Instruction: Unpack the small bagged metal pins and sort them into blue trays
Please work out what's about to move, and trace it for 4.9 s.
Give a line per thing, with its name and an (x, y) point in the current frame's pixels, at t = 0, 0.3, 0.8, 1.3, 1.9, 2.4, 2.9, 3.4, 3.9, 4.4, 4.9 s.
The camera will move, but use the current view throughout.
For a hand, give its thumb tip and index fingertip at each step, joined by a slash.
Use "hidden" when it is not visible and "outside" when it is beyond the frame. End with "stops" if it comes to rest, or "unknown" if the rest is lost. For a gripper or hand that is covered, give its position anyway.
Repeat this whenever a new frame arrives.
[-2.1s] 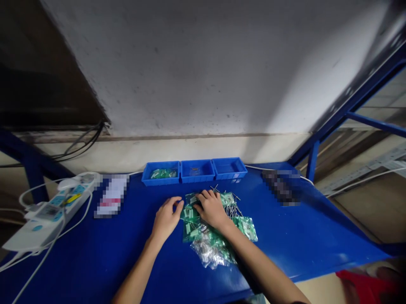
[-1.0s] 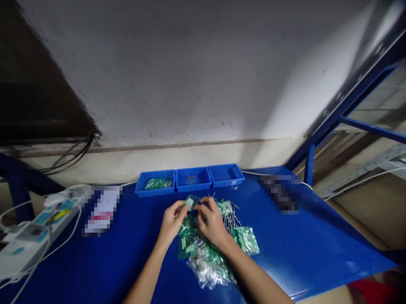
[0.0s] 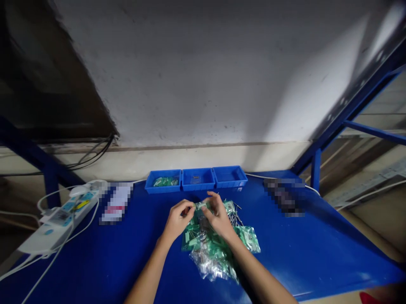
small green bag of pins: (200, 207) (199, 186) (183, 205) (201, 200) (191, 206) (193, 207) (168, 181) stops
small clear bag of pins: hidden hidden hidden hidden hidden hidden (193, 218) (192, 215) (199, 205) (193, 208) (199, 205)
left hand: (194, 208)/(195, 211) (189, 217)/(190, 208) (185, 209)/(181, 203) (188, 205)/(189, 198) (187, 205)/(186, 206) (186, 201)/(190, 208) (174, 189)/(171, 178) (185, 215)/(187, 211) (192, 212)/(197, 210) (188, 205)/(190, 206) (194, 212)/(199, 211)
right hand: (204, 208)/(205, 196) (204, 196)/(200, 194) (194, 202)/(193, 198) (203, 203)/(206, 194) (201, 208)/(198, 199) (202, 211)/(196, 210) (212, 200)/(207, 198) (202, 206)/(197, 206) (200, 202)/(199, 209) (202, 211)/(194, 208) (202, 204)/(199, 204)

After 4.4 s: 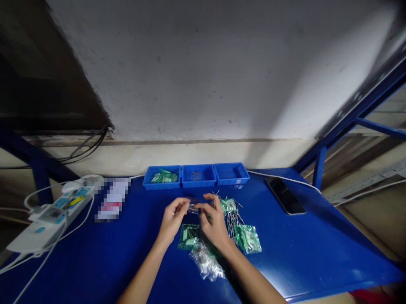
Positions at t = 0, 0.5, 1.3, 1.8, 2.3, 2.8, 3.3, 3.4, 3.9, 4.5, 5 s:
small clear bag of pins: (194, 207) (200, 203) (246, 185) (196, 174) stops
small green bag of pins: (188, 237) (188, 237) (188, 238) (184, 206) (199, 200) (193, 204) (197, 203) (195, 209) (201, 208) (197, 207) (191, 208)
left hand: (189, 204)/(190, 204) (195, 211)/(200, 210) (187, 233)/(191, 219) (183, 207)/(183, 208) (196, 213)/(199, 210) (188, 205)/(188, 202) (193, 208)/(199, 208) (187, 204)/(195, 208) (194, 213)/(199, 209) (190, 208)/(192, 205) (187, 204)/(191, 204)
right hand: (203, 210)/(195, 207) (204, 203)/(200, 203) (239, 194)/(241, 190) (201, 201)/(198, 200) (205, 204)/(204, 198) (199, 210)/(196, 206) (205, 207)/(199, 199) (206, 210)/(198, 201) (203, 203)/(201, 210) (205, 205)/(200, 205) (204, 216)/(191, 209)

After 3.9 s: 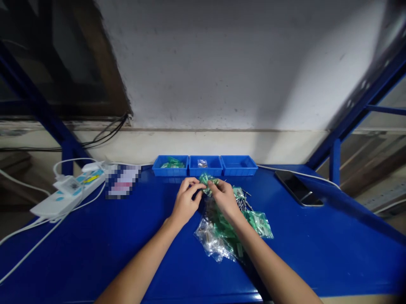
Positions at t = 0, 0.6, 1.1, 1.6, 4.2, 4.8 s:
small green bag of pins: (207, 182) (203, 180) (197, 182) (202, 181) hidden hidden
left hand: (200, 191)/(205, 188) (196, 185)/(199, 184) (194, 183)/(197, 185) (202, 197)/(205, 194) (208, 290)/(212, 282) (205, 188)/(205, 194)
right hand: (209, 180)/(207, 189) (211, 183)/(207, 184) (210, 195)/(197, 187) (209, 186)/(207, 193) (218, 205)/(217, 193) (214, 199)/(211, 202)

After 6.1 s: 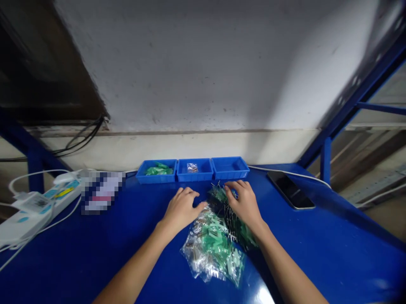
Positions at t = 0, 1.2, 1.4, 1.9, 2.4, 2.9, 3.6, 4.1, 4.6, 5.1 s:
left hand: (205, 203)/(201, 198) (196, 195)/(200, 200) (195, 200)/(201, 197) (191, 194)/(194, 198) (161, 184)/(161, 181) (196, 186)/(189, 183) (155, 146)/(155, 145) (201, 192)/(197, 189) (188, 199)/(191, 192) (191, 200)/(191, 199)
right hand: (227, 187)/(224, 187) (211, 208)/(204, 207) (207, 203)/(204, 199) (209, 204)/(199, 199) (215, 195)/(209, 194) (214, 195)/(209, 196) (211, 198)/(207, 200) (215, 195)/(211, 198) (210, 200)/(206, 201) (205, 205)/(201, 205)

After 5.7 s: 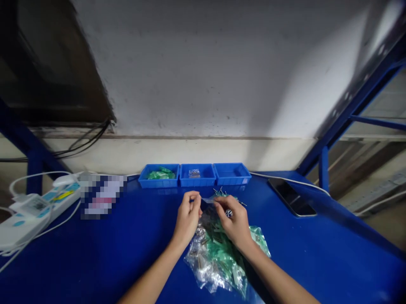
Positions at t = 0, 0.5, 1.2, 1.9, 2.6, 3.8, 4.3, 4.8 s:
small clear bag of pins: (208, 202) (211, 206) (207, 202) (208, 201) (194, 172) stops
small green bag of pins: hidden hidden hidden hidden (219, 201) (204, 201) (199, 203) (204, 203)
left hand: (199, 196)/(199, 196) (207, 208)/(212, 209) (204, 202)/(205, 201) (202, 200)/(203, 198) (217, 197)/(210, 198) (197, 206)/(198, 204) (191, 200)/(199, 210) (196, 213)/(205, 212)
right hand: (217, 205)/(213, 204) (213, 201)/(210, 210) (216, 205)/(209, 203) (221, 211)/(211, 208) (228, 196)/(228, 192) (213, 208)/(208, 205) (213, 208)/(204, 203) (213, 201)/(209, 209)

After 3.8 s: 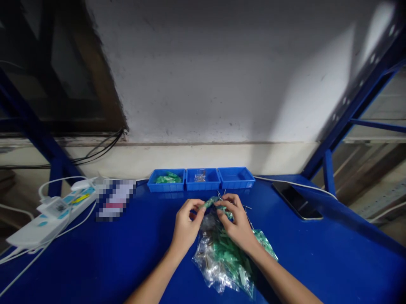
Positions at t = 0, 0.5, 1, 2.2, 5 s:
left hand: (205, 208)/(205, 206) (199, 202)/(206, 212) (204, 214)/(212, 213) (200, 202)/(209, 211) (176, 205)/(181, 205)

